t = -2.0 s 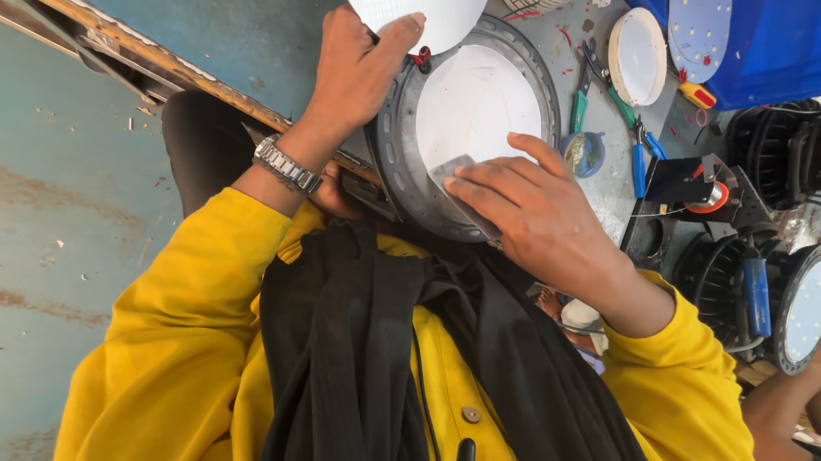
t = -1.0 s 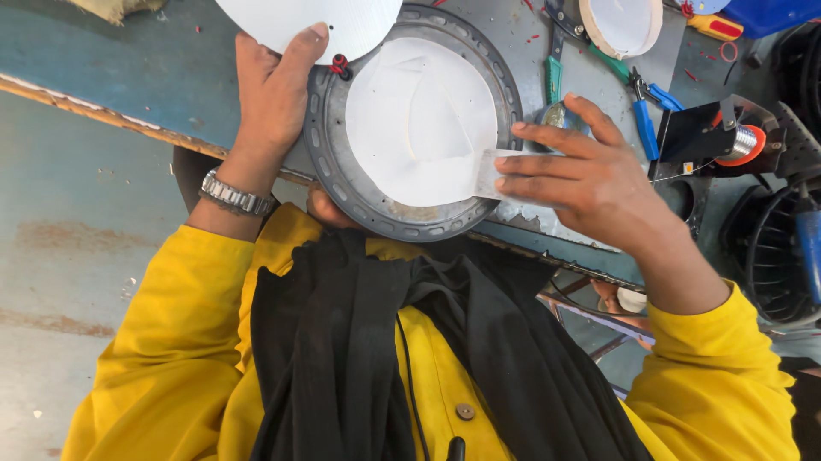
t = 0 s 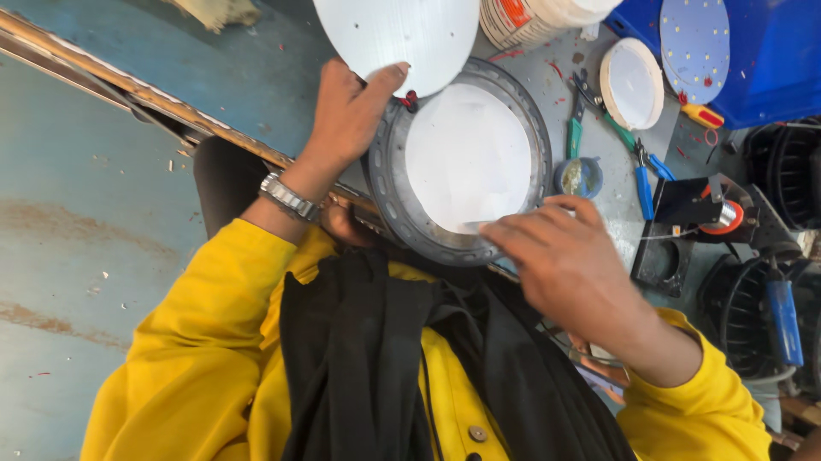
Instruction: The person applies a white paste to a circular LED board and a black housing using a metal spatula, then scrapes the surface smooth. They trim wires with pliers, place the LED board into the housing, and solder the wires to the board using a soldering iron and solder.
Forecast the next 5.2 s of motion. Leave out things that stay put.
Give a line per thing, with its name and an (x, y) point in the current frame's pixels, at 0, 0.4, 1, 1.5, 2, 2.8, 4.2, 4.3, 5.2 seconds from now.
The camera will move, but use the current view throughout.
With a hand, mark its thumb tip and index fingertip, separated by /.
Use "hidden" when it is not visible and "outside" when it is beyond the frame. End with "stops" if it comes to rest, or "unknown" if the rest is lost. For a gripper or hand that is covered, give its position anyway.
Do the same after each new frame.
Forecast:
round aluminium LED board: (398, 33) outside (381, 8) (383, 16) (393, 46) (367, 42) (369, 7) (368, 8) (358, 42)
metal spatula: (482, 232) (479, 102) (434, 117) (412, 163) (427, 218) (518, 231) (519, 158) (523, 167) (468, 267)
left hand: (399, 69)/(405, 76) (383, 50)/(389, 52) (371, 58)/(383, 54) (372, 56)/(380, 49) (372, 61)/(379, 58) (364, 70)/(370, 65) (378, 83)/(373, 68) stops
right hand: (515, 246)/(488, 223) (484, 114)/(479, 97) (443, 130)/(430, 110) (422, 183)/(400, 147) (458, 236)/(414, 209) (552, 244)/(518, 234) (553, 178)/(520, 161) (557, 193)/(523, 170) (475, 287)/(469, 246)

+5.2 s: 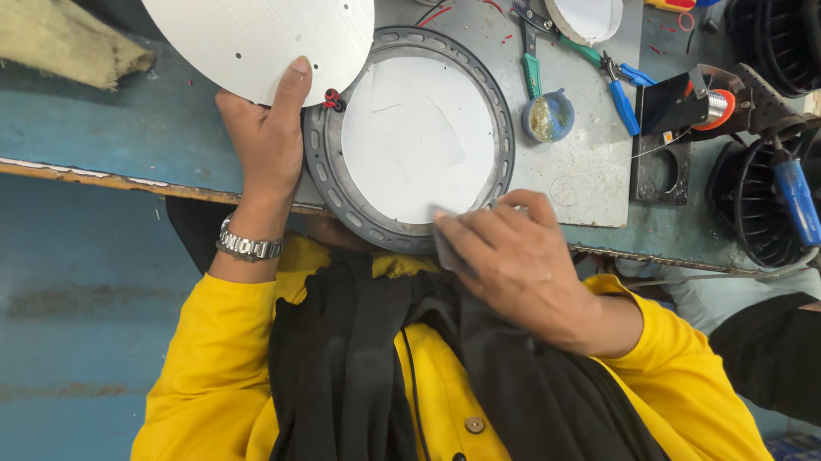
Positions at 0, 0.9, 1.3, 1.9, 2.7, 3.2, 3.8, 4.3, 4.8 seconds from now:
round aluminium LED board: (263, 32) (264, 1) outside outside (271, 38) (302, 74) (283, 57) outside (251, 22)
metal spatula: (448, 239) (444, 113) (455, 215) (475, 163) (471, 220) (393, 169) (504, 172) (486, 39) outside
left hand: (300, 65)/(298, 56) (303, 65)/(297, 48) (297, 62)/(293, 43) (289, 54)/(285, 35) (284, 57)/(281, 40) (287, 60)/(289, 60) (279, 62)/(259, 44) (211, 29)/outside (209, 81)/(216, 22)
right hand: (461, 256)/(442, 220) (471, 119)/(437, 100) (500, 221)/(451, 205) (504, 178)/(470, 160) (491, 238)/(466, 213) (429, 165)/(401, 166) (536, 154)/(512, 164) (515, 49)/(486, 35) outside

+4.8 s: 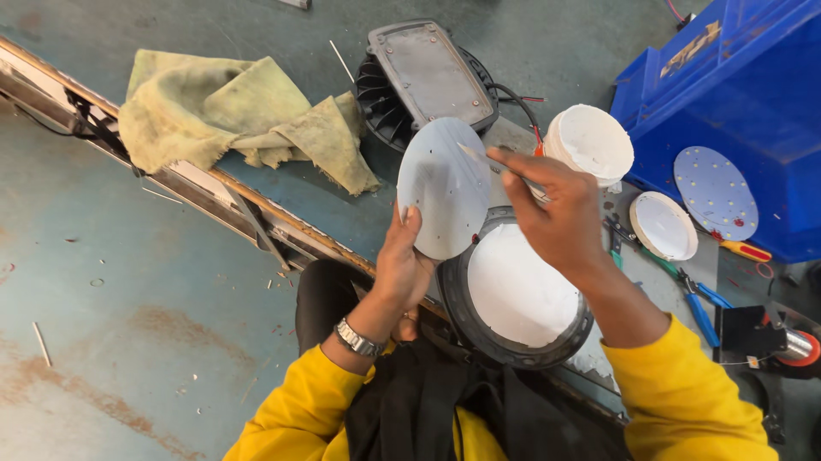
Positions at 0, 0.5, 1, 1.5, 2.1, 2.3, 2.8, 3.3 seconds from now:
round aluminium LED board: (444, 187) (437, 200) (429, 194) (423, 198) (423, 197) (425, 196) (423, 196) (408, 233)
metal spatula: (503, 168) (448, 166) (431, 228) (445, 250) (473, 268) (497, 199) (480, 172) (455, 244)
left hand: (411, 209)/(421, 183) (421, 236)/(423, 200) (388, 229)/(422, 202) (389, 222)/(429, 196) (377, 214)/(415, 189) (378, 198)/(420, 180) (369, 208)/(410, 186) (353, 209)/(393, 207)
right hand: (509, 173)/(500, 154) (458, 187)/(443, 155) (450, 258)/(428, 227) (466, 288)/(446, 255) (489, 282)/(469, 264) (498, 197)/(495, 187) (474, 170)/(492, 155) (478, 259)/(466, 239)

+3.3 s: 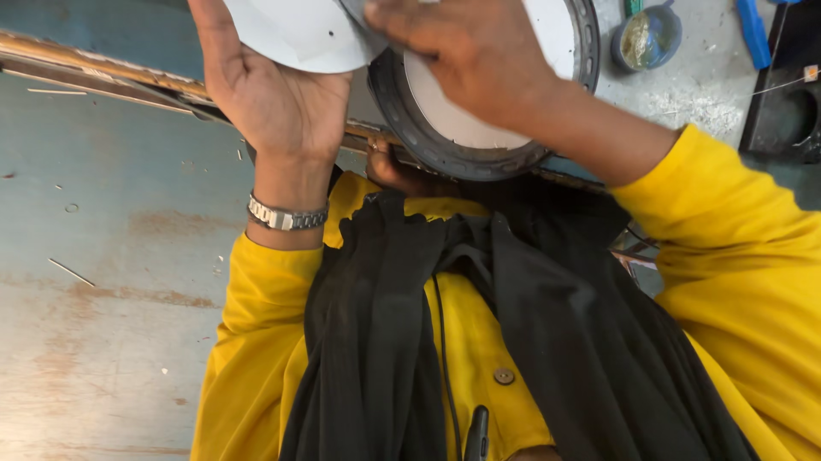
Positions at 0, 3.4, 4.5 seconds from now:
round aluminium LED board: (305, 26) outside outside
metal spatula: (369, 18) hidden outside
right hand: (411, 33)/(381, 2) outside outside

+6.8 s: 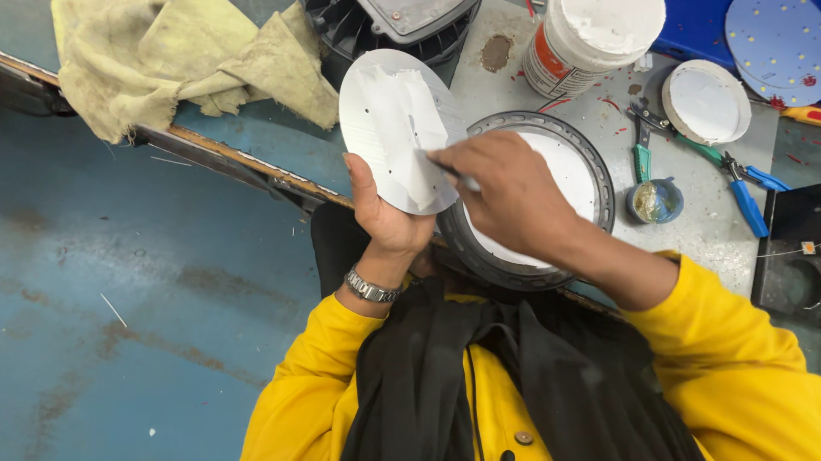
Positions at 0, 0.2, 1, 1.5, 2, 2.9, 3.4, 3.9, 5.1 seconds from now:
round aluminium LED board: (402, 132) (404, 131) (397, 133) (399, 134) (399, 132) (412, 133) (416, 143) (420, 171) (438, 188)
metal spatula: (449, 169) (457, 179) (472, 154) (454, 128) (465, 178) (446, 164) (465, 148) (457, 208) (478, 221)
left hand: (343, 161)/(398, 116) (339, 159)/(384, 107) (317, 141)/(366, 91) (328, 153)/(373, 100) (337, 162)/(374, 103) (381, 172)/(414, 131) (401, 195)/(424, 149) (372, 161)/(365, 85) (414, 185)/(382, 108)
right hand: (457, 184)/(436, 159) (470, 189)/(445, 172) (503, 166)/(461, 149) (470, 143)/(444, 120) (478, 188)/(452, 164) (459, 178)/(438, 155) (478, 163)/(455, 136) (465, 217)/(434, 191) (487, 237)/(467, 211)

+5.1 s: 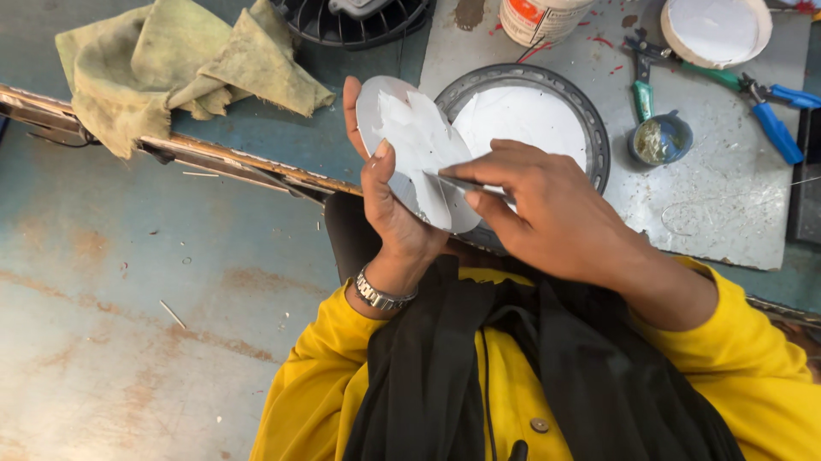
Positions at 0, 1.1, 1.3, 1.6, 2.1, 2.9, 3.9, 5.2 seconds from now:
round aluminium LED board: (417, 154) (404, 156) (399, 158) (400, 154) (387, 127) (390, 116) (382, 120) (383, 116)
metal spatula: (467, 184) (499, 219) (477, 202) (525, 187) (432, 65) (420, 50) (429, 43) (476, 70)
left hand: (385, 152)/(351, 80) (337, 151)/(330, 86) (331, 153)/(328, 86) (338, 154)/(342, 76) (316, 92)/(372, 59) (329, 68)/(375, 57) (314, 73)/(350, 64) (317, 70)/(359, 62)
right hand: (478, 199)/(455, 175) (505, 229)/(478, 206) (486, 214)/(463, 189) (521, 196)/(493, 175) (447, 75)/(412, 58) (446, 52)/(413, 66) (459, 42)/(422, 54) (502, 60)/(465, 76)

